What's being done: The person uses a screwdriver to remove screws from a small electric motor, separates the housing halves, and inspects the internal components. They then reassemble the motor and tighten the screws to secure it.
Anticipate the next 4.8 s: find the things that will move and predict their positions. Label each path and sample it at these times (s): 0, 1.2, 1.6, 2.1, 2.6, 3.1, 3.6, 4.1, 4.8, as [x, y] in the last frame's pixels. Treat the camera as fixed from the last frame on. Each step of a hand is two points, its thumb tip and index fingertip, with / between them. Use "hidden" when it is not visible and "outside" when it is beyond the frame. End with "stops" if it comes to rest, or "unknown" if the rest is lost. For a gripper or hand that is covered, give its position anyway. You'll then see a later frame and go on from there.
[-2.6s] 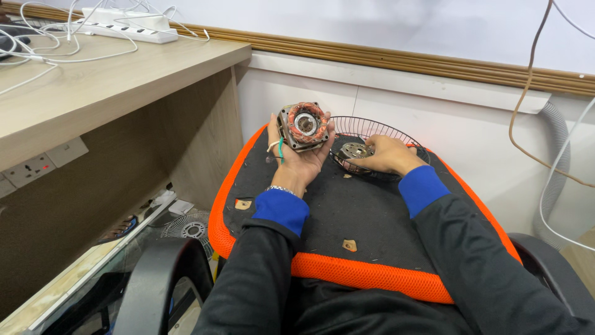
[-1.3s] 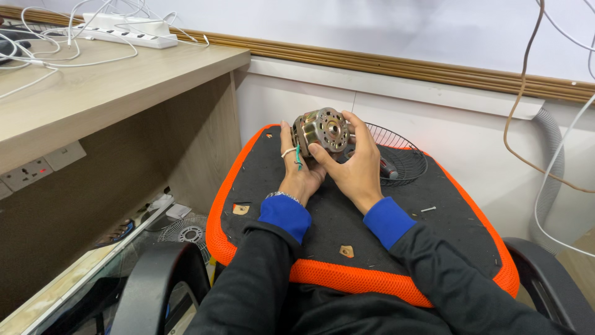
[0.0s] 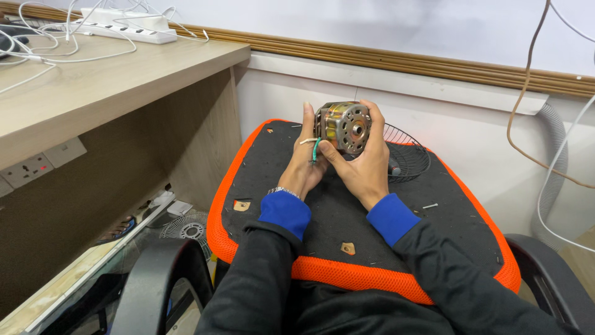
motor body with copper windings and shaft: [327, 125] [331, 124] [328, 123] [328, 123] [327, 123] [311, 119] [296, 119] [291, 124] [301, 146]
perforated metal motor end cover: [351, 128] [351, 128] [348, 127] [348, 126] [351, 127] [333, 120] [316, 117] [308, 120] [316, 153]
left hand: [303, 105]/[335, 119] [318, 110]/[327, 106] [312, 110]/[328, 107] [312, 110]/[330, 108] [342, 125]/[329, 108] [332, 125]/[309, 103] [316, 117]/[293, 119] [307, 115]/[299, 120] [314, 146]/[312, 145]
right hand: [318, 144]/[364, 101] [325, 145]/[363, 110] [326, 149]/[359, 105] [324, 147]/[361, 105] [328, 147]/[361, 105] [365, 124]/[379, 106] [338, 152]/[337, 141] [335, 158]/[332, 149] [340, 155]/[341, 149]

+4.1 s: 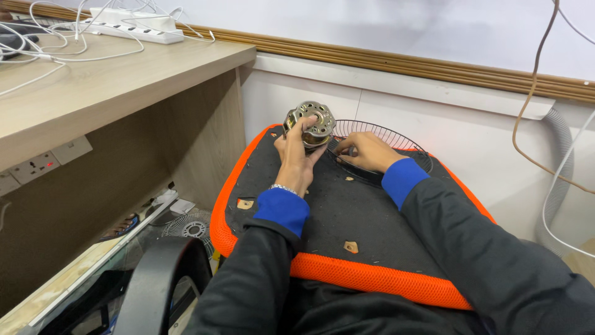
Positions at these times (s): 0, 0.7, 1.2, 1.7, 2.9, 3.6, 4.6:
motor body with copper windings and shaft: [296, 126] [306, 148] [301, 146] [303, 146] [302, 144] [302, 143] [311, 138]
perforated metal motor end cover: [313, 122] [321, 154] [317, 154] [319, 153] [320, 152] stops
small silver screw: hidden hidden hidden hidden [364, 127] hidden [346, 137]
left hand: [313, 116]/[304, 122] [318, 147]/[316, 146] [316, 153]/[292, 147] [316, 153]/[291, 142] [320, 152]/[294, 140] [320, 152]/[293, 141] [324, 170]/[305, 128]
right hand: [340, 160]/[336, 150] [344, 157]/[345, 151] [346, 156]/[347, 146] [346, 152]/[348, 146] [367, 122]/[369, 115] [361, 126]/[353, 123] [352, 137]/[350, 131]

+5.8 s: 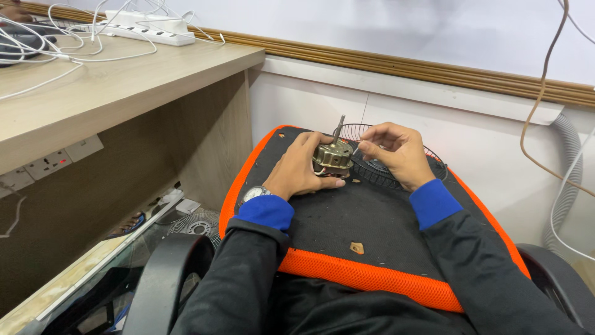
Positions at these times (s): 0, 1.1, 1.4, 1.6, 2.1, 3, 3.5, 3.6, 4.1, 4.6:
motor body with copper windings and shaft: [334, 154] [329, 153] [330, 153] [329, 152] [320, 144] [322, 147] [318, 145] stops
small silver screw: [355, 151] [349, 158] [349, 160] [350, 159] [345, 164] [342, 158] [338, 153] [337, 152] [338, 159] hidden
left hand: [341, 186]/[329, 141] [338, 172]/[323, 137] [339, 174]/[324, 133] [338, 175]/[320, 134] [331, 156]/[308, 131] [332, 160]/[311, 133] [325, 153]/[307, 133] [324, 150]/[305, 133] [322, 144]/[311, 134] [325, 149]/[314, 133]
right hand: [362, 145]/[363, 138] [352, 163]/[354, 155] [353, 162]/[353, 155] [352, 161]/[352, 154] [346, 171]/[350, 157] [347, 164]/[348, 141] [342, 157]/[345, 136] [341, 155]/[345, 136] [343, 163]/[341, 127] [340, 156]/[342, 129]

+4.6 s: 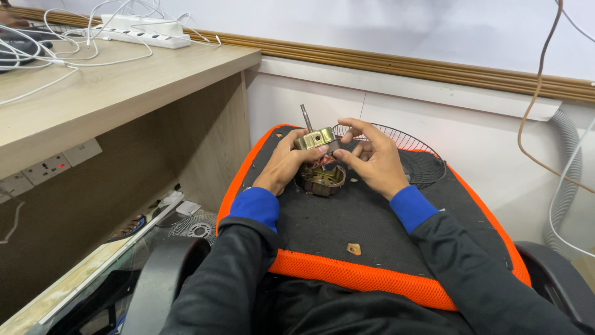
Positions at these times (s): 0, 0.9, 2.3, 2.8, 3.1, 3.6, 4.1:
left hand: [322, 150]/[311, 133] [325, 153]/[313, 133] [320, 155]/[309, 132] [324, 160]/[313, 135] [325, 161]/[314, 135] [330, 165]/[315, 136] [332, 185]/[311, 134]
right hand: [337, 156]/[338, 129] [344, 167]/[341, 139] [343, 173]/[339, 166] [344, 168]/[341, 160] [345, 167]/[342, 157] [345, 170]/[349, 151] [341, 166]/[345, 143]

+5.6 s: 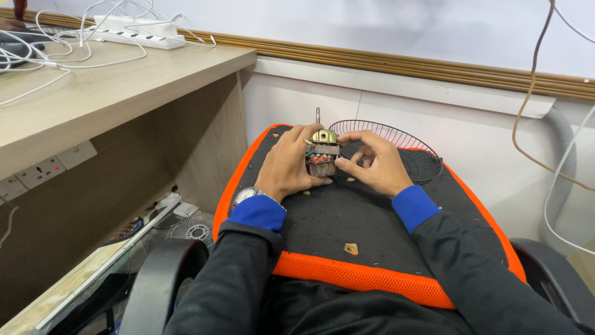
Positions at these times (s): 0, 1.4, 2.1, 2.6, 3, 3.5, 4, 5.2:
motor body with copper windings and shaft: [324, 143] [346, 146] [343, 150] [347, 142] [348, 144] [340, 147] [348, 146] [343, 148]
left hand: [329, 183]/[322, 127] [345, 186]/[325, 130] [338, 185]/[328, 133] [345, 178]/[326, 143] [342, 180]/[325, 136] [339, 175]/[325, 129] [344, 174]/[326, 124] [338, 181]/[323, 138]
right hand: [341, 159]/[342, 138] [332, 167]/[341, 123] [329, 172]/[333, 129] [335, 155]/[338, 128] [336, 159]/[338, 127] [350, 141]/[338, 132] [351, 143]/[348, 128] [342, 141]/[344, 130]

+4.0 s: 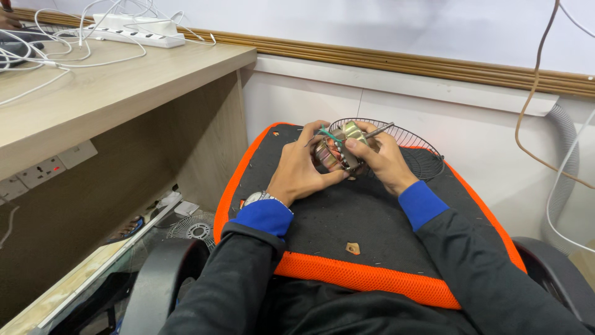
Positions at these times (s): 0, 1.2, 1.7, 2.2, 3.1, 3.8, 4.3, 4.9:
perforated metal motor end cover: [326, 157] [326, 161] [336, 172] [336, 171] [336, 171] [332, 164] stops
left hand: [346, 174]/[327, 123] [339, 180]/[324, 137] [338, 201]/[319, 143] [342, 200]/[324, 140] [347, 195]/[322, 158] [354, 183]/[328, 146] [352, 179]/[319, 123] [349, 182]/[329, 143]
right hand: [352, 142]/[349, 126] [343, 140]/[345, 129] [359, 129]/[354, 128] [359, 130]/[352, 130] [355, 137]/[354, 129] [347, 140]/[348, 132] [346, 138]/[348, 132] [341, 140]/[344, 136]

